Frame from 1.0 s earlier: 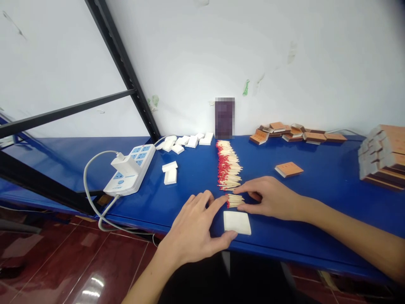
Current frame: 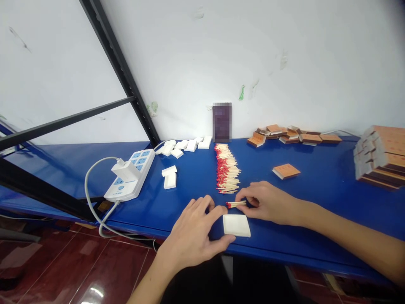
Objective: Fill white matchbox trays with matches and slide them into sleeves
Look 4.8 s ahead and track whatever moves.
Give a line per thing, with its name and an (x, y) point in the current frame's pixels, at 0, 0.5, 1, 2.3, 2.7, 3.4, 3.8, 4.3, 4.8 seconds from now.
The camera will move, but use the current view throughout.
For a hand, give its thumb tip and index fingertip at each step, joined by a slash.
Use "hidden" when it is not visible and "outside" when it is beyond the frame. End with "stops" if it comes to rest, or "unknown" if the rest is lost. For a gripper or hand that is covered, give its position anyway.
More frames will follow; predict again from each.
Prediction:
small bunch of red-tipped matches: (236, 204) (237, 204) (237, 204) (234, 219) (236, 223) stops
right hand: (238, 206)/(239, 209) (239, 205)/(241, 210) (240, 205)/(242, 209) (239, 221)/(238, 222) (240, 205)/(235, 205) (234, 213)/(231, 215) (235, 208)/(236, 213) (241, 219)/(239, 227) (241, 202)/(237, 207)

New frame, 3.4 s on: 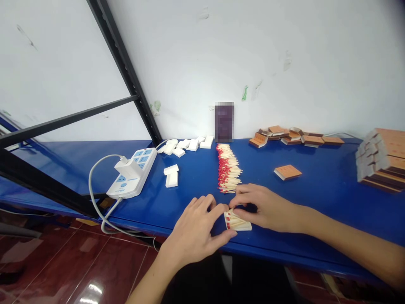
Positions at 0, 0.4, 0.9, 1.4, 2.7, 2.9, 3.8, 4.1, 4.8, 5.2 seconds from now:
left hand: (234, 232)/(228, 214) (234, 232)/(228, 215) (234, 233)/(228, 215) (231, 231)/(229, 213) (231, 227)/(226, 213) (230, 227)/(226, 213) (232, 226)/(226, 205) (220, 212)/(223, 196) (215, 213)/(225, 199) (216, 208)/(224, 193)
right hand: (235, 211)/(231, 214) (237, 207)/(237, 212) (242, 217)/(240, 225) (242, 201)/(238, 206) (239, 221)/(236, 224) (239, 224)/(239, 227) (238, 194)/(234, 194) (239, 197)/(236, 198) (238, 196)/(234, 198) (240, 193)/(234, 195)

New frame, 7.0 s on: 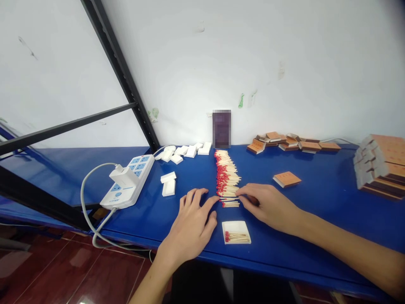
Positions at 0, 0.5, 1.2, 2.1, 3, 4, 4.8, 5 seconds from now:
right hand: (242, 197)/(237, 200) (244, 197)/(244, 204) (240, 198)/(233, 200) (237, 198)/(234, 203) (239, 198)/(232, 200) (238, 199)/(230, 199) (237, 201)/(231, 205) (235, 203)/(230, 204)

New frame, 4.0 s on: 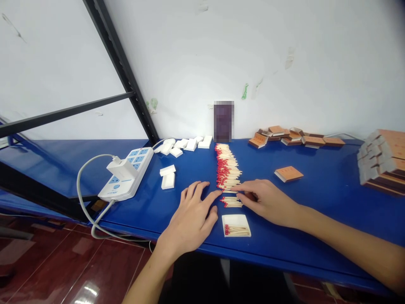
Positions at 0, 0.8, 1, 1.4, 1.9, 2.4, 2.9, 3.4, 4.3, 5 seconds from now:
small bunch of red-tipped matches: (232, 201) (232, 200) (232, 200) (231, 201) (231, 201) (230, 201) (229, 201) (231, 194) (236, 193) (235, 219)
left hand: (214, 206)/(222, 192) (213, 207)/(223, 191) (213, 207)/(223, 191) (212, 206)/(224, 194) (213, 206)/(223, 193) (212, 206)/(224, 195) (222, 207)/(225, 200) (229, 198)/(224, 197) (228, 198)/(227, 200) (233, 226)/(229, 228)
right hand: (239, 194)/(230, 193) (237, 195)/(231, 199) (236, 198)/(230, 198) (234, 205)/(229, 198) (233, 205)/(226, 198) (233, 203)/(227, 202) (232, 201)/(230, 202) (234, 198)/(238, 200) (235, 197)/(238, 197) (238, 226)/(243, 229)

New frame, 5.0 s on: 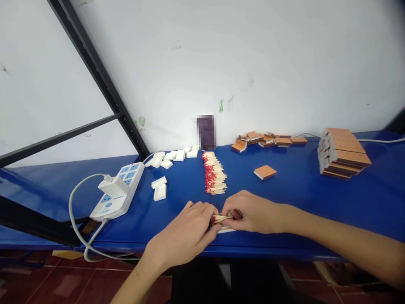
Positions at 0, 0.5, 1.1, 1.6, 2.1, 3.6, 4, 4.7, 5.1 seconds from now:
white matchbox tray: (224, 226) (221, 222) (222, 223) (223, 223) (223, 211) (225, 221) stops
left hand: (219, 225)/(217, 228) (217, 231)/(216, 221) (218, 233)/(218, 225) (218, 233)/(222, 217) (218, 233)/(217, 204) (219, 234)/(220, 214) (221, 229)/(212, 200) (212, 217)/(211, 198) (199, 222)/(209, 207)
right hand: (224, 224)/(230, 227) (228, 220)/(229, 223) (227, 214)/(221, 213) (225, 214)/(222, 216) (227, 221)/(221, 211) (227, 199)/(222, 201) (227, 196)/(219, 195) (229, 196)/(219, 196) (229, 196)/(222, 197)

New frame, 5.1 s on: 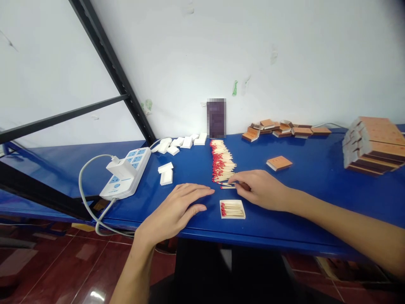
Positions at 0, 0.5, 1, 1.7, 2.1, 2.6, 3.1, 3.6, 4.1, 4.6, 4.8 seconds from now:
left hand: (206, 207)/(216, 194) (196, 182)/(192, 201) (192, 186)/(184, 205) (214, 195)/(216, 201) (209, 190)/(216, 193) (205, 193)/(212, 180) (206, 195)/(215, 182) (207, 195)/(218, 183) stops
right hand: (237, 185)/(229, 186) (236, 187)/(224, 184) (237, 185)/(230, 186) (230, 183)/(231, 189) (230, 185)/(231, 191) (231, 185)/(221, 183) (231, 186)/(221, 183) (233, 186)/(224, 188) (233, 184)/(225, 183) (236, 179)/(230, 178) (237, 180)/(235, 182)

